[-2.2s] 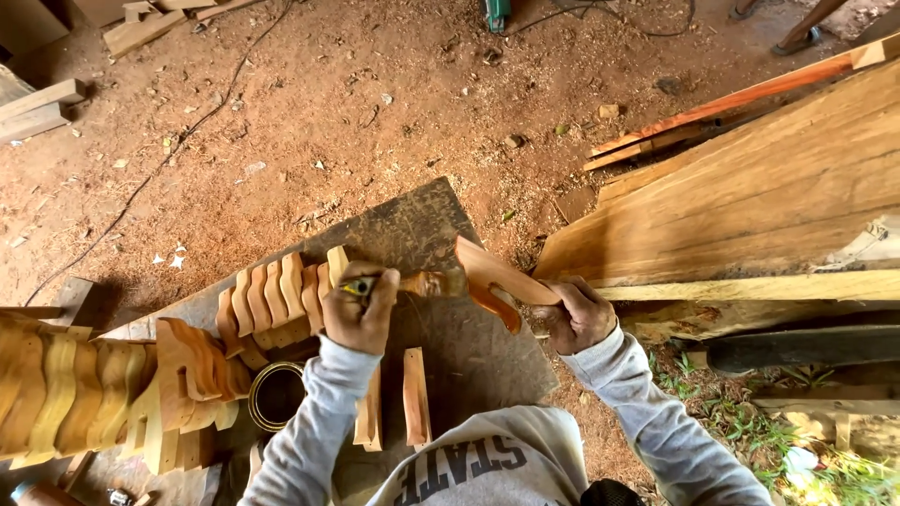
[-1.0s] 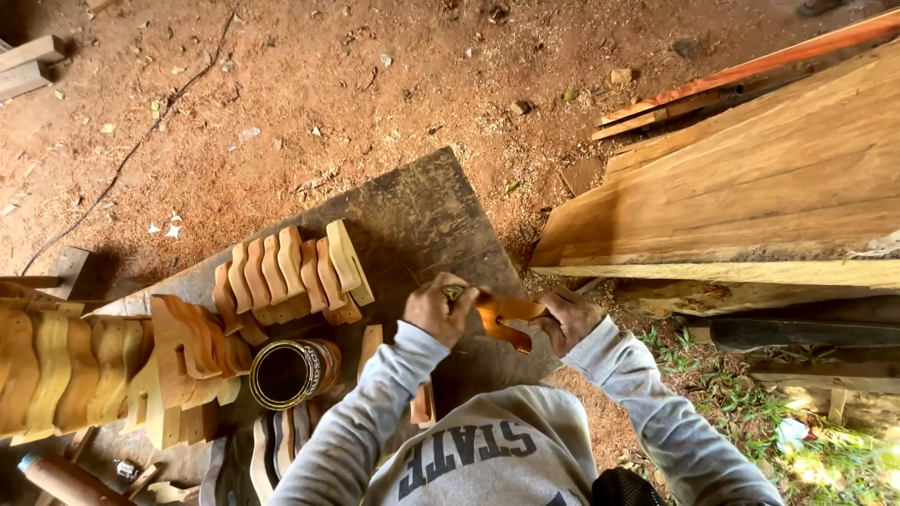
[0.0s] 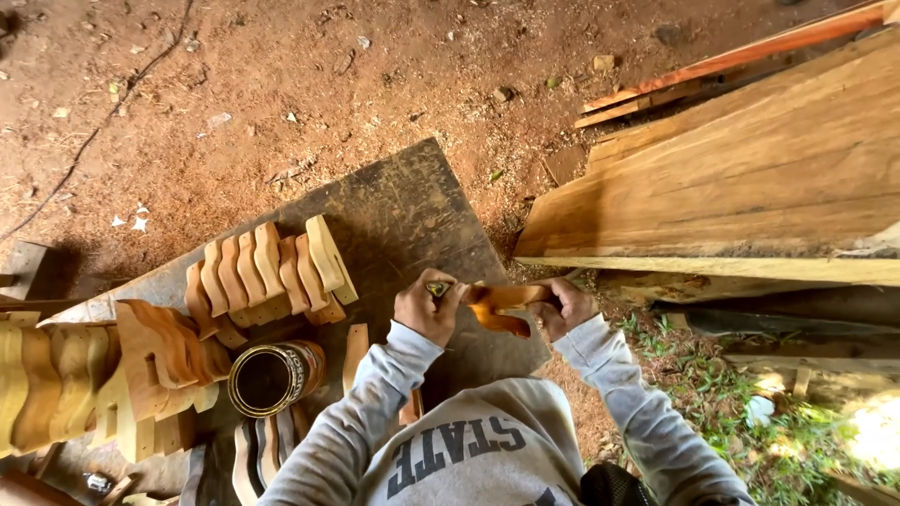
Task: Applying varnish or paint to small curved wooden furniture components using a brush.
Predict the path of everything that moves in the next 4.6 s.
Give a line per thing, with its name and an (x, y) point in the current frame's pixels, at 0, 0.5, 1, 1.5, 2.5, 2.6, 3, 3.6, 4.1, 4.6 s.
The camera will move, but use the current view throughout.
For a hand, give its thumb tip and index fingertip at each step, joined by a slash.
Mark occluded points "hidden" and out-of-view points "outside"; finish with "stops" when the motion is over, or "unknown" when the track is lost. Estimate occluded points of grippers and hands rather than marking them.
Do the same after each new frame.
small paintbrush: (461, 292) (445, 278) (464, 283) (419, 274) (465, 303) (451, 291) (451, 304) (446, 288) (456, 279) (460, 269)
left hand: (460, 285)/(454, 287) (434, 264)/(432, 269) (454, 269)/(451, 272) (408, 262)/(405, 268) (447, 294)/(448, 296) (433, 285)/(433, 284) (442, 301)/(444, 299) (439, 281)/(436, 280) (437, 270)/(439, 274) (444, 263)/(443, 263)
right hand: (529, 298)/(532, 285) (528, 295)/(530, 284) (533, 291)/(530, 288) (534, 295)/(546, 301) (534, 307)/(538, 319) (535, 305)/(536, 318) (536, 303)/(552, 316) (544, 301)/(541, 313) (539, 303)/(553, 319) (539, 307)/(537, 321)

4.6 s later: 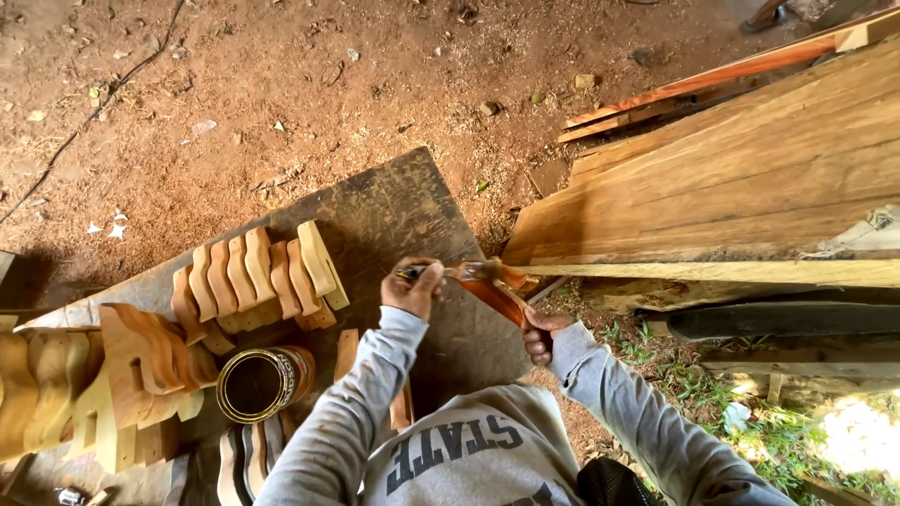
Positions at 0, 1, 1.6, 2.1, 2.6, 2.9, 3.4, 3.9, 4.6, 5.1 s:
small paintbrush: (453, 273) (437, 274) (459, 304) (457, 293) (481, 311) (486, 296) (480, 307) (481, 342) (396, 360) (416, 355)
curved slotted wooden piece: (498, 292) (499, 289) (499, 286) (501, 292) (503, 284) (500, 285) (495, 295) (476, 308) (448, 274) (458, 291)
left hand: (438, 267)/(436, 266) (427, 267)/(423, 268) (460, 302)/(455, 299) (457, 300)/(455, 292) (484, 331)/(482, 318) (488, 314)/(489, 303) (482, 319)/(477, 310) (489, 362)/(486, 351) (376, 371)/(379, 361) (419, 368)/(411, 355)
right hand: (528, 311)/(527, 325) (530, 312)/(532, 326) (528, 307)/(541, 322) (523, 308)/(537, 322) (517, 290)/(526, 307) (511, 293)/(516, 308) (508, 311)/(519, 325) (490, 333)/(495, 347) (461, 325)/(467, 332) (479, 329)/(472, 340)

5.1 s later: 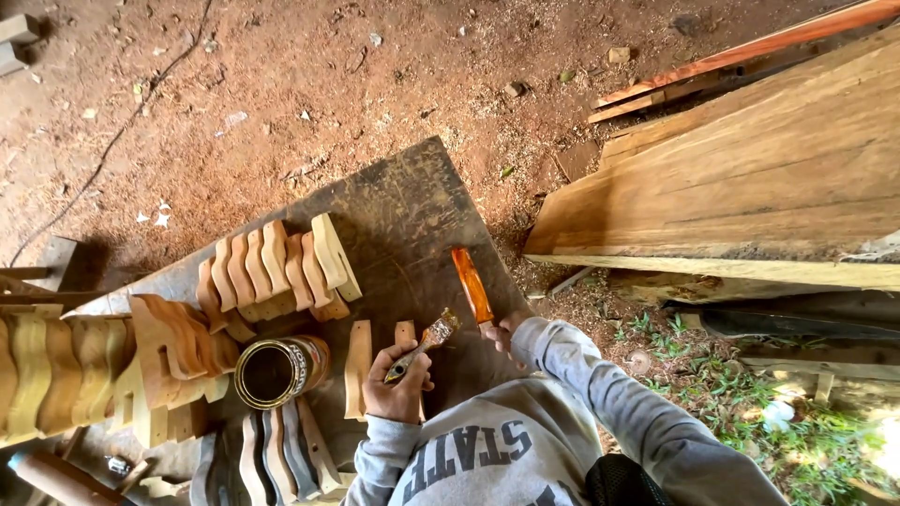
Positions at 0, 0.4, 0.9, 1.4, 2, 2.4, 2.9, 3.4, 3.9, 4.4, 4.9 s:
small paintbrush: (420, 349) (426, 363) (451, 377) (460, 365) (449, 381) (454, 422) (491, 461) (499, 477) (504, 477) (501, 501) (443, 333)
curved slotted wooden piece: (471, 285) (461, 287) (457, 283) (455, 277) (459, 282) (454, 309) (471, 350) (479, 353) (475, 340) (475, 357) (469, 341)
left hand: (423, 361)/(416, 348) (427, 378)/(421, 365) (460, 410)/(446, 388) (474, 378)/(461, 367) (467, 389)/(452, 380) (475, 436)/(458, 425) (512, 476)/(496, 468) (520, 490)/(503, 483) (523, 486)/(507, 480) outside (457, 322)/(442, 325)
right hand: (491, 325)/(484, 335) (505, 284)/(514, 282) (461, 259)/(455, 238) (458, 252)/(455, 233) (463, 258)/(458, 246) (458, 290)/(455, 276) (477, 331)/(469, 314) (482, 331)/(473, 313) (478, 322)/(472, 304) (468, 326)/(476, 319) (493, 367)/(492, 325)

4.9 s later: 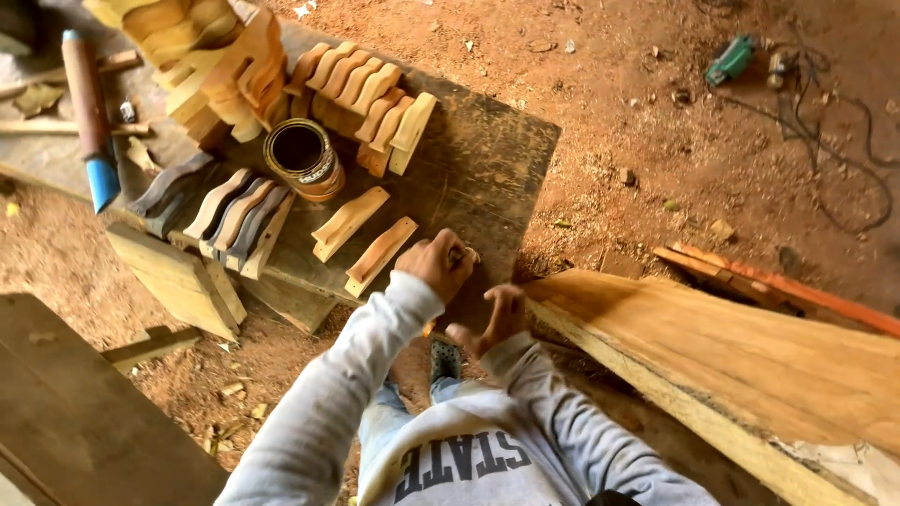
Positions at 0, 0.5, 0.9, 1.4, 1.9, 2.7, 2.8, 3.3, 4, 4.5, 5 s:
small paintbrush: (454, 259) (462, 303) (425, 352) (267, 381) (183, 384) (201, 412) (210, 408) (200, 416) (177, 408) (174, 435) (176, 428)
curved slotted wooden piece: (381, 254) (381, 254) (381, 254) (381, 254) (371, 236) (353, 326) (333, 331) (358, 323) (377, 324) (383, 315) (353, 331)
left hand: (472, 261)/(459, 253) (468, 315)/(456, 304) (435, 360)/(419, 356) (266, 389)/(268, 384) (168, 396)/(173, 389) (194, 425)/(192, 421) (217, 418)/(215, 411) (203, 422)/(198, 422) (176, 420)/(169, 431) (185, 453)/(166, 460) (175, 439)/(162, 442)
right hand: (453, 322)/(484, 295) (457, 333)/(493, 308) (449, 348)/(488, 317) (363, 254)/(377, 265) (343, 262)/(351, 258) (331, 366)/(318, 354) (305, 372)/(298, 370) (343, 356)/(337, 333) (358, 357)/(351, 329) (336, 398)/(363, 291) (289, 421)/(284, 430)

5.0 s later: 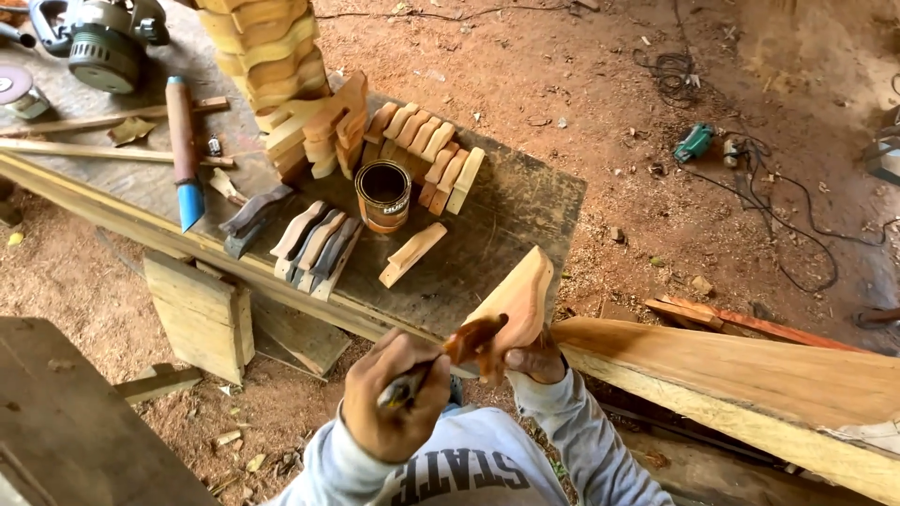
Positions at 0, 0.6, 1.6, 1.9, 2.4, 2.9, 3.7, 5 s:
small paintbrush: (444, 358) (463, 342) (431, 356) (435, 355) (448, 355) (447, 377) (480, 391) (377, 320)
curved slotted wooden piece: (512, 308) (508, 296) (500, 293) (491, 301) (506, 303) (522, 307) (538, 308) (513, 298)
left hand: (439, 369)/(438, 368) (464, 350)/(462, 347) (428, 366)/(424, 364) (432, 369)/(426, 369) (445, 370)/(446, 355) (442, 400)/(444, 391) (489, 421)/(483, 406) (376, 321)/(376, 324)
right hand: (507, 363)/(493, 375) (526, 296)/(496, 296) (539, 296)/(529, 298) (530, 300)/(525, 303) (541, 315)/(523, 289) (551, 351)/(507, 270) (583, 322)/(499, 280) (509, 353)/(490, 306)

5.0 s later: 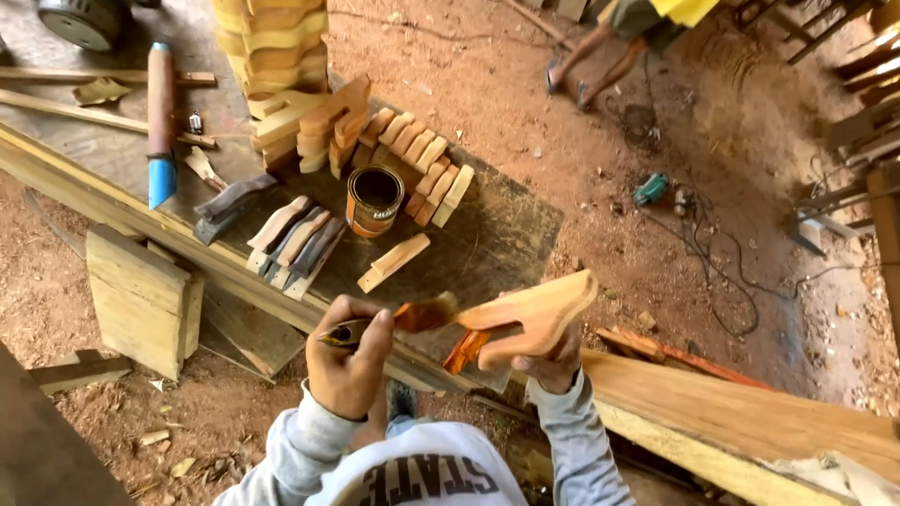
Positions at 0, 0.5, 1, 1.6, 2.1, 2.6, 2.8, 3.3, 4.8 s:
small paintbrush: (390, 322) (384, 256) (386, 159) (387, 142) (380, 125) (401, 186) (434, 196) (436, 189) (366, 139)
curved slotted wooden piece: (529, 318) (543, 295) (531, 292) (489, 278) (474, 278) (468, 295) (463, 294) (469, 298) (468, 334)
left hand: (388, 323)/(387, 325) (379, 254)/(373, 251) (396, 164)/(392, 161) (392, 133)/(380, 130) (386, 116)/(379, 110) (389, 162)/(399, 168) (431, 178)/(435, 185) (430, 193)/(433, 189) (367, 125)/(361, 126)
right hand: (518, 370)/(504, 322) (536, 336)/(537, 286) (536, 311)/(524, 302) (485, 293)/(493, 267) (488, 290)/(497, 262) (518, 285)/(496, 267) (515, 277)/(470, 270) (507, 304)/(481, 272) (500, 343)/(483, 321)

